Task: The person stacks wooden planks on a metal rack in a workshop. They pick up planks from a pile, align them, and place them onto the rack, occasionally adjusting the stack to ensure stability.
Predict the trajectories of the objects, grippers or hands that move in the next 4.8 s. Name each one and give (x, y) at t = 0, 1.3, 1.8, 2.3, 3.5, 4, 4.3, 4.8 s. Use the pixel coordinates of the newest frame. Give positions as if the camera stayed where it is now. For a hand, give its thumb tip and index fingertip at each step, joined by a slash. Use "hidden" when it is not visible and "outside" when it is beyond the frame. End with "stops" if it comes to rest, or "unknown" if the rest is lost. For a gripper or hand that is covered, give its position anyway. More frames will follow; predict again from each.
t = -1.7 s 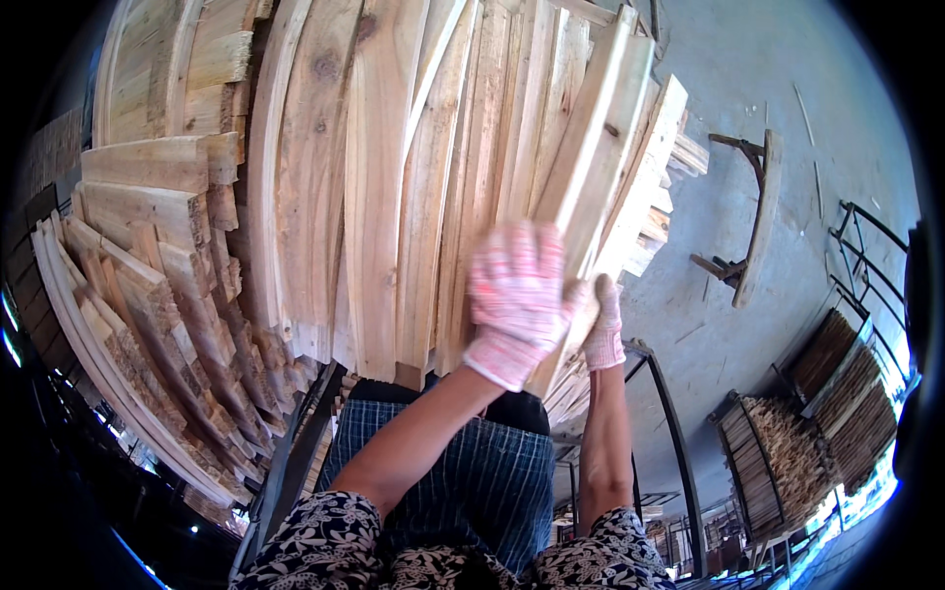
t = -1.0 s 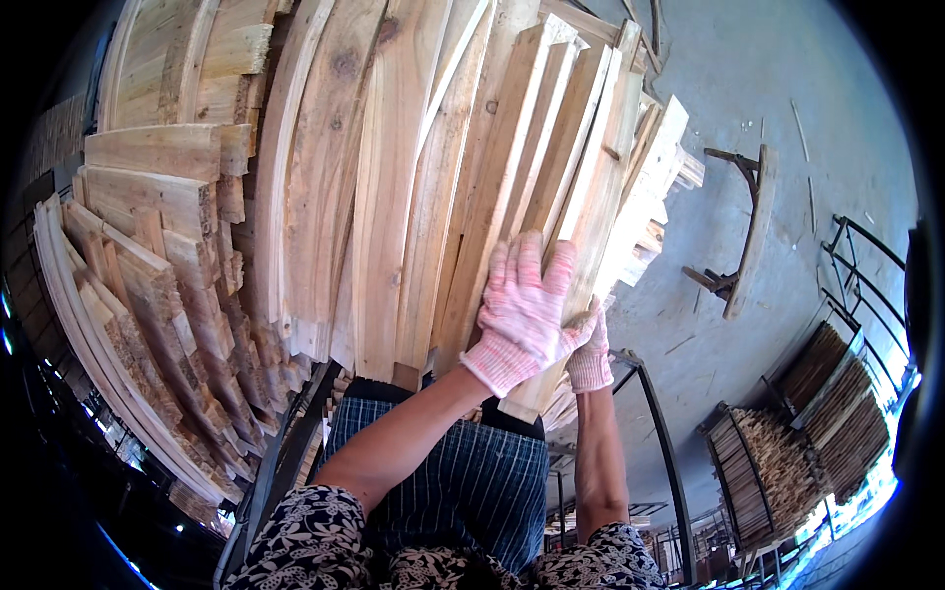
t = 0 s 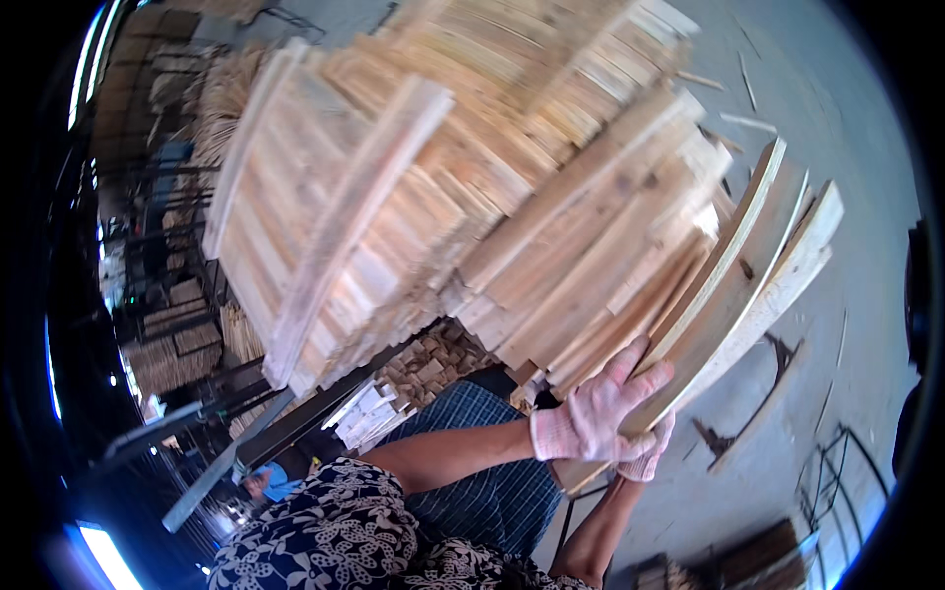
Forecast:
bundle of wooden planks: (723, 302) (248, 226) stops
bundle of wooden planks: hidden (662, 307) (666, 320) (655, 345) (278, 215) (276, 173) (279, 156) (265, 162)
left hand: (646, 440)/(660, 357) (616, 363)/(606, 317) (616, 370)/(618, 322) (634, 381)/(612, 338) (271, 215)/(243, 226) (287, 216)/(262, 218) (285, 205)/(268, 208) (297, 210)/(271, 209)
right hand: (645, 405)/(650, 378) (648, 360)/(644, 364) (634, 361)/(621, 350) (641, 379)/(626, 370) (269, 230)/(311, 150) (313, 212)/(310, 132) (325, 199)/(325, 115) (302, 195)/(295, 134)

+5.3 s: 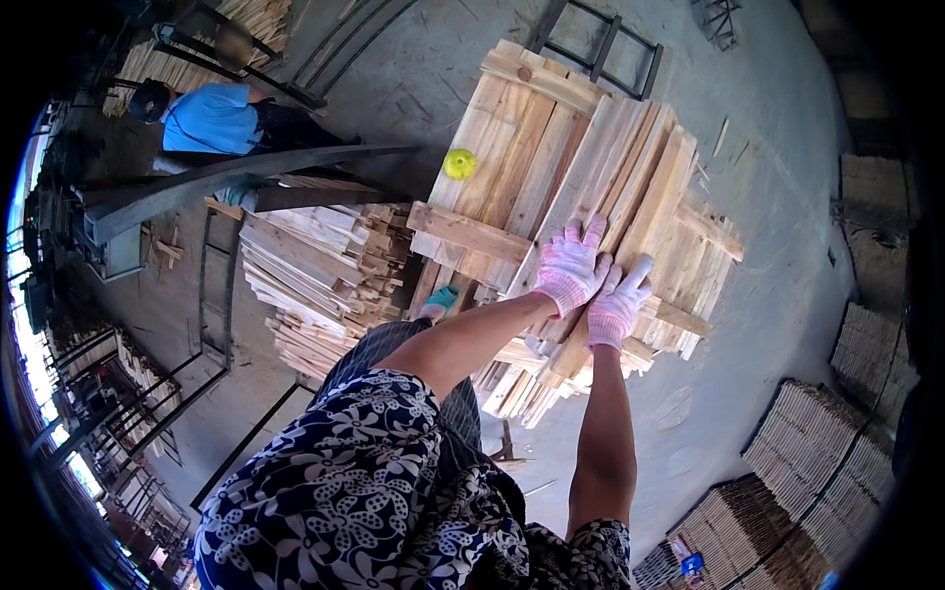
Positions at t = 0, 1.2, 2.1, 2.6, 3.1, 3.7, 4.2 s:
bundle of wooden planks: (628, 221) (620, 240) stops
yellow-green round fruit: (459, 164) (459, 164) (459, 164) (459, 164) (467, 241) (479, 358) hidden
left hand: (605, 259)/(594, 217) (530, 359)/(541, 332) (471, 350)/(472, 330) (493, 243)/(498, 229) (478, 181)/(489, 158) (509, 323)/(509, 321) (522, 358)/(531, 327)
right hand: (615, 265)/(649, 257) (537, 336)/(520, 316) (477, 457)/(488, 436) (493, 409)/(495, 392) (491, 414)/(510, 395) (532, 348)/(554, 332) (542, 323)/(568, 298)

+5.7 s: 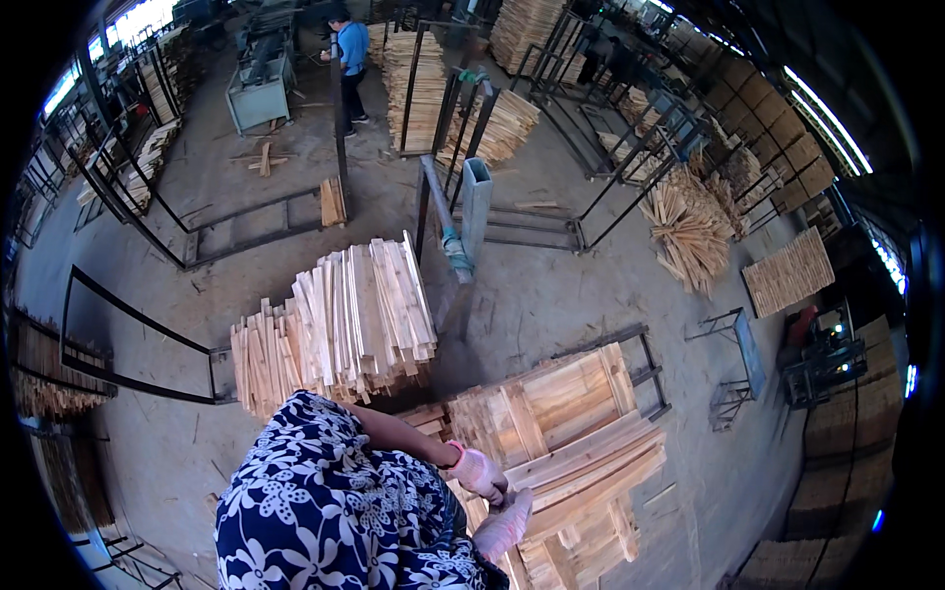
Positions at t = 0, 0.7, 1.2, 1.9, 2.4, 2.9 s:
left hand: (495, 501)/(494, 495) (489, 498)/(491, 490) (475, 510)/(485, 502) (482, 486)/(489, 487) (477, 510)/(480, 506) (474, 505)/(474, 503)
right hand: (528, 492)/(518, 496) (497, 502)/(496, 494) (472, 521)/(488, 506) (476, 502)/(490, 493) (493, 520)/(502, 513) (479, 511)/(487, 509)

